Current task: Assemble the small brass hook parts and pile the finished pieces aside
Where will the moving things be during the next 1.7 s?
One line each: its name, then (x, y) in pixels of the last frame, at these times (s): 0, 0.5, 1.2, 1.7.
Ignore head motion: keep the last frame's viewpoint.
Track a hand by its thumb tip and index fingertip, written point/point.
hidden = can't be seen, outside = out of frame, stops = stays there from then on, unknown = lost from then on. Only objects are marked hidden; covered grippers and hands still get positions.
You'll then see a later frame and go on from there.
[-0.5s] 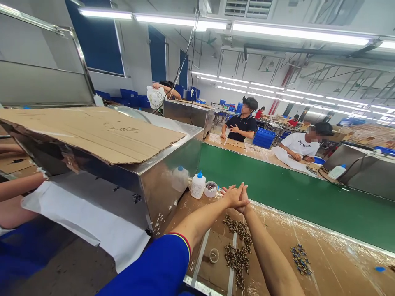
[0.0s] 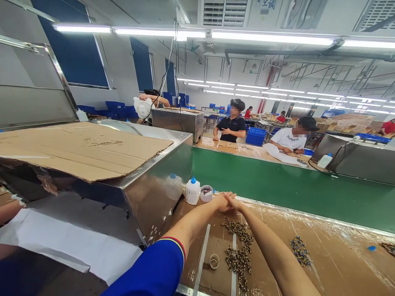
left hand: (235, 205)/(235, 197) (231, 205)/(231, 192) (229, 196)/(229, 184) (229, 196)/(228, 185)
right hand: (220, 189)/(219, 193) (218, 192)/(224, 188) (221, 188)/(226, 184) (223, 188)/(227, 182)

